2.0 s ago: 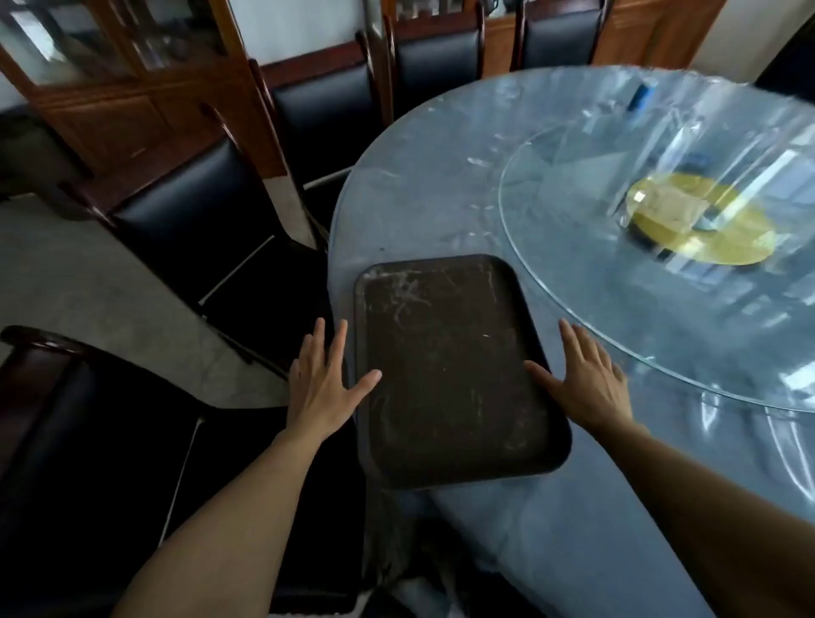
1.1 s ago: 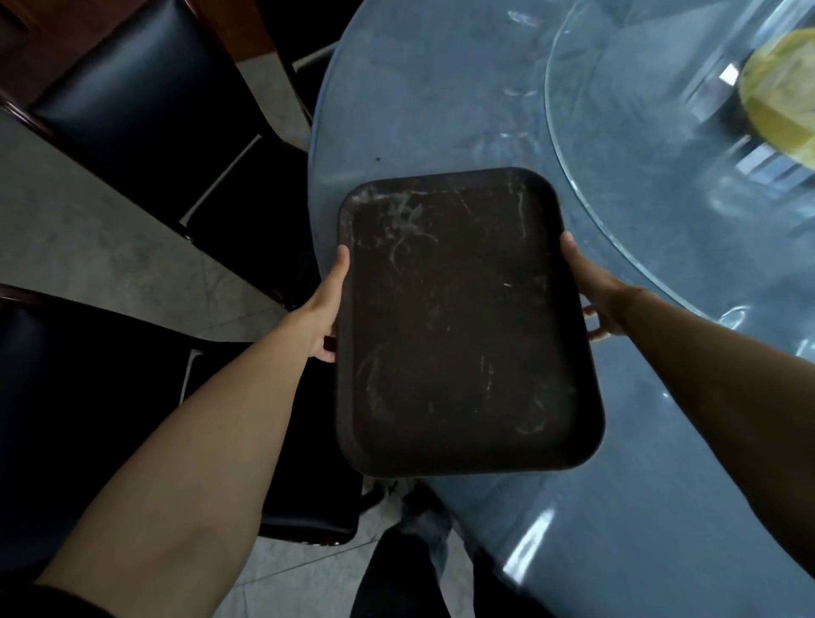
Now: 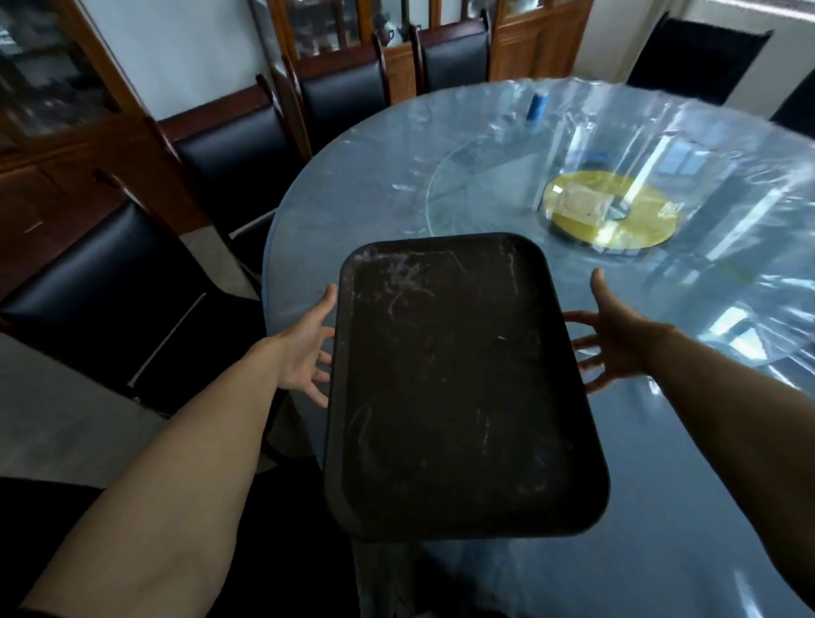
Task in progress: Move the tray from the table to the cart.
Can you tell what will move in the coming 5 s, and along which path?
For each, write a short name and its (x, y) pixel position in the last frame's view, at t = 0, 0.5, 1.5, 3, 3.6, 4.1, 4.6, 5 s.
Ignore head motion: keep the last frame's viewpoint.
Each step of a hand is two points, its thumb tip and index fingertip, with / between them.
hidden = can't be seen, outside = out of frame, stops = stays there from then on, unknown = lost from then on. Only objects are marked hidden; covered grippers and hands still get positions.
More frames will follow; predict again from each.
dark brown tray with white scuff marks: (458, 380) (583, 405) outside hidden hidden hidden hidden hidden
left hand: (339, 281)/(353, 336) (501, 263)/(479, 314) outside unknown
right hand: (592, 267)/(553, 319) outside/(743, 383) unknown

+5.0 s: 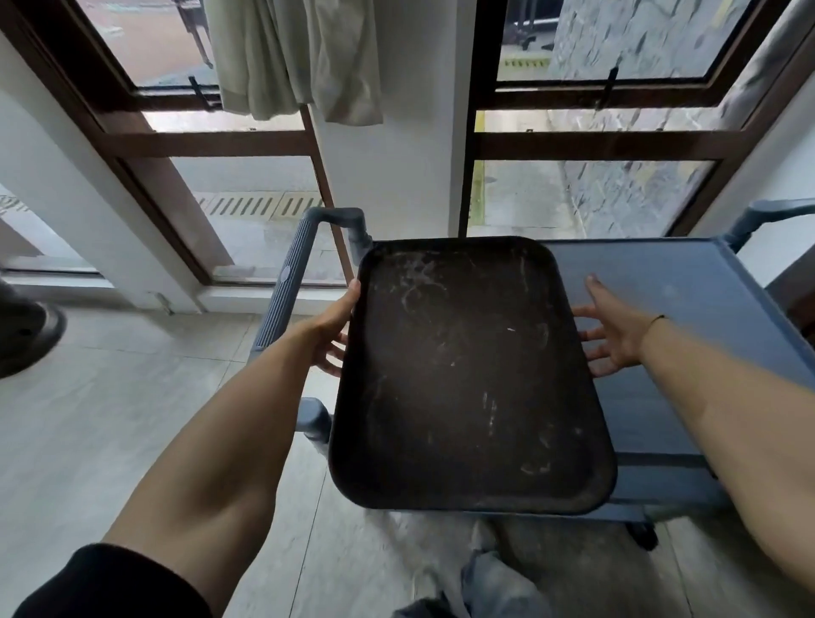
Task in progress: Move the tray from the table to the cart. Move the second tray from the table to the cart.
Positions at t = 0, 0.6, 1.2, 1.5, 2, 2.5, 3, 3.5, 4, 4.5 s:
dark brown tray with white scuff marks: (467, 370) (458, 381) (456, 382) (456, 381) (455, 376) (456, 372) (456, 372) (456, 372) hidden hidden
left hand: (358, 278)/(373, 333) (367, 302)/(373, 347) (371, 307)/(367, 338) (367, 310)/(364, 339) (364, 307)/(350, 307) (359, 348)/(321, 309) (256, 615)/(153, 570) unknown
right hand: (581, 274)/(558, 319) (557, 297)/(539, 334) (551, 305)/(536, 333) (540, 309)/(529, 343) (520, 306)/(534, 296) (495, 300)/(502, 264) (410, 420)/(388, 356) outside unknown

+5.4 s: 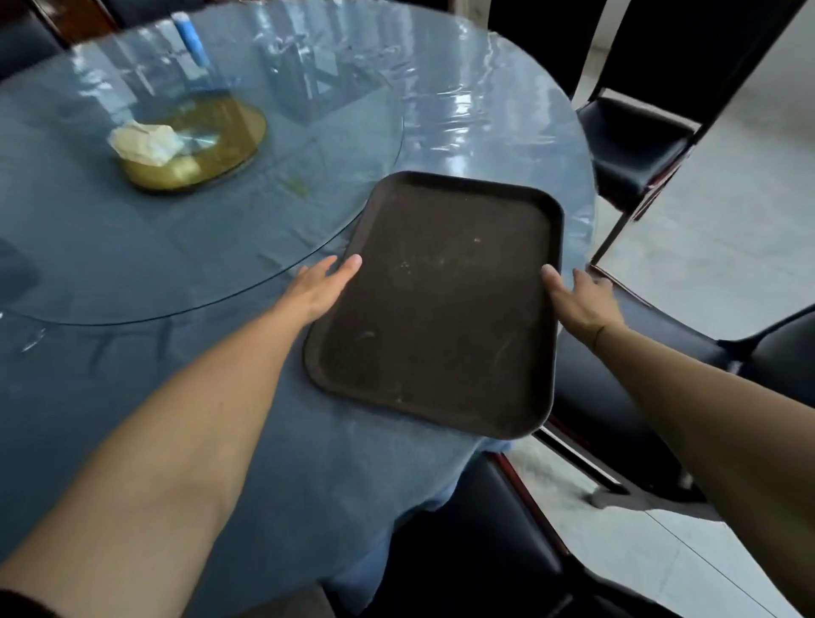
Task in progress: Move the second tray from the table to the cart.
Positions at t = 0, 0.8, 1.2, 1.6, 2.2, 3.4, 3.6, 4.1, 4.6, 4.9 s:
dark brown tray with few marks: (446, 299) (446, 293) (450, 303) (453, 360) hidden hidden hidden hidden hidden hidden
left hand: (358, 256)/(333, 258) (356, 202)/(347, 251) (320, 201)/(323, 258) (185, 168)/(241, 275) unknown
right hand: (546, 265)/(576, 271) (559, 220)/(544, 274) (601, 175)/(570, 252) outside/(671, 286) unknown

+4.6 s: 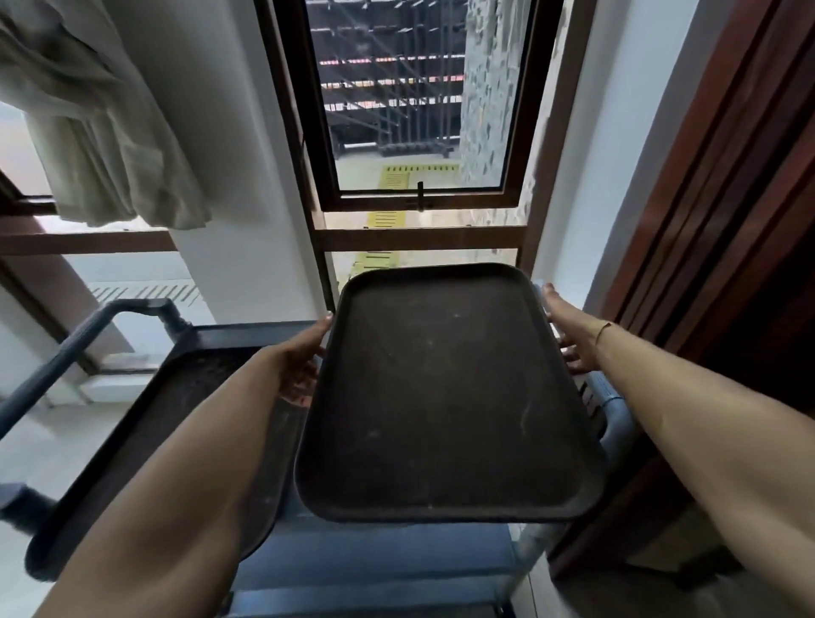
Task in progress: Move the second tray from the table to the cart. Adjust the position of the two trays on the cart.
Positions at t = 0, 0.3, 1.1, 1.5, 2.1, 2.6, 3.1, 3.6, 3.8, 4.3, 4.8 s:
dark brown tray with few marks: (443, 386) (440, 414) (436, 438) (438, 438) (440, 440) (441, 429) stops
left hand: (335, 311)/(337, 368) (338, 347)/(341, 396) (349, 385)/(353, 422) (349, 390)/(355, 424) (345, 396)/(353, 427) (338, 388)/(329, 391) (281, 474)/(256, 435) (144, 521)/(131, 466) (89, 538)/(93, 477) (75, 571)/(113, 498) (102, 588)/(135, 510)
right hand: (542, 276)/(527, 332) (525, 316)/(513, 364) (510, 357)/(499, 398) (508, 361)/(508, 397) (499, 384)/(515, 398) (473, 384)/(487, 368) (428, 434)/(442, 403) (296, 447)/(321, 405) (237, 459)/(273, 416) (156, 520)/(202, 475) (136, 578)/(187, 511)

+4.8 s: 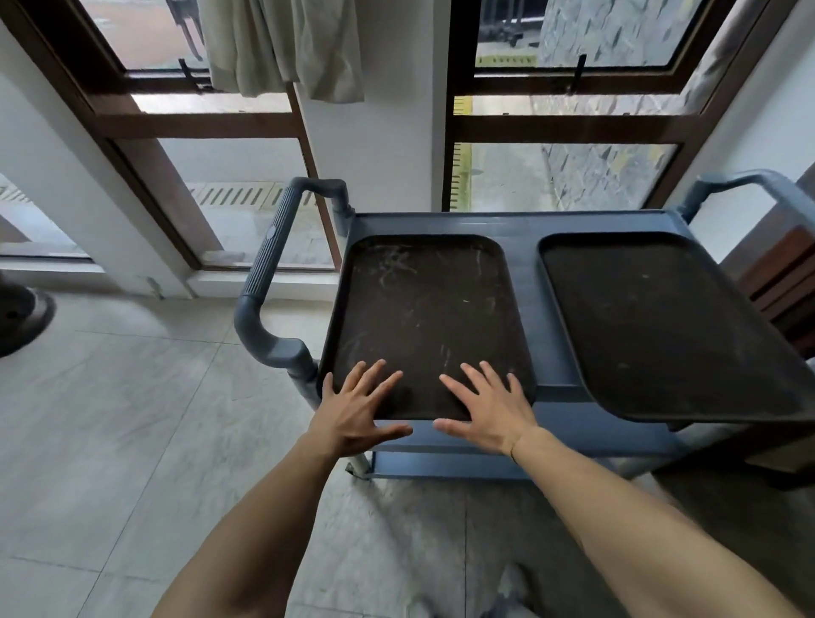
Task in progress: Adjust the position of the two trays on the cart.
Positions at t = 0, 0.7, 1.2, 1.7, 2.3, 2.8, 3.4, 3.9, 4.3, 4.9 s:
dark brown tray with white scuff marks: (427, 321) (425, 313) (425, 292) stops
dark brown tray with few marks: (662, 321) (662, 321) (662, 321) (662, 321) (662, 321) (662, 321) (662, 321) (662, 321) (662, 321) (658, 300)
left hand: (411, 425)/(398, 368) (402, 408)/(398, 366) (408, 388)/(401, 341) (403, 391)/(400, 340) (402, 391)/(399, 348) (419, 412)/(397, 364) (534, 406)/(499, 346) (687, 416)/(637, 349) (699, 429)/(653, 363) (677, 397)/(664, 351)
right hand: (436, 420)/(445, 373) (432, 408)/(433, 366) (429, 381)/(433, 343) (429, 388)/(431, 342) (432, 390)/(429, 352) (447, 413)/(455, 369) (572, 388)/(571, 338) (730, 398)/(713, 348) (739, 419)/(709, 366) (710, 390)/(683, 347)

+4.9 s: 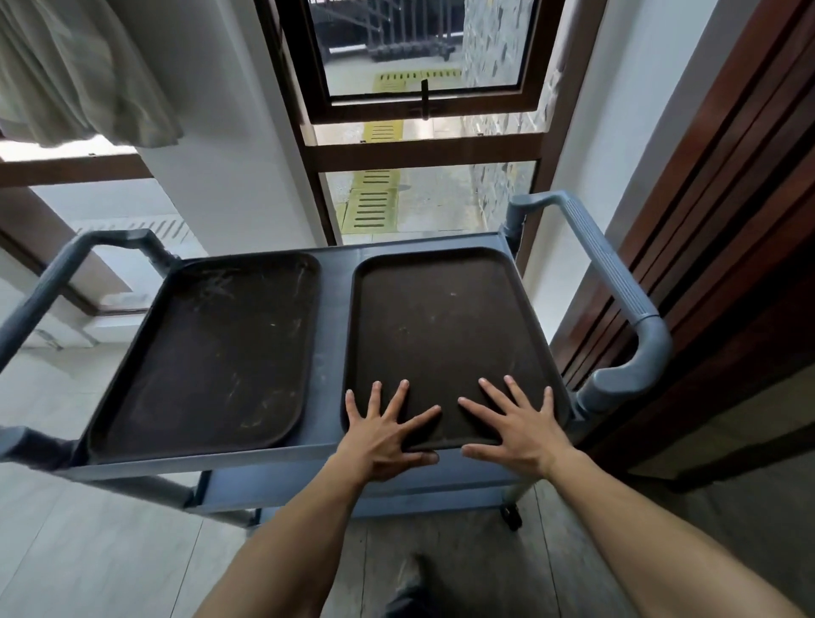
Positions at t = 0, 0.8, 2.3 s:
left hand: (438, 454)/(438, 401) (435, 455)/(438, 390) (429, 517)/(410, 441)
right hand: (463, 446)/(461, 393) (465, 443)/(461, 383) (478, 479)/(485, 421)

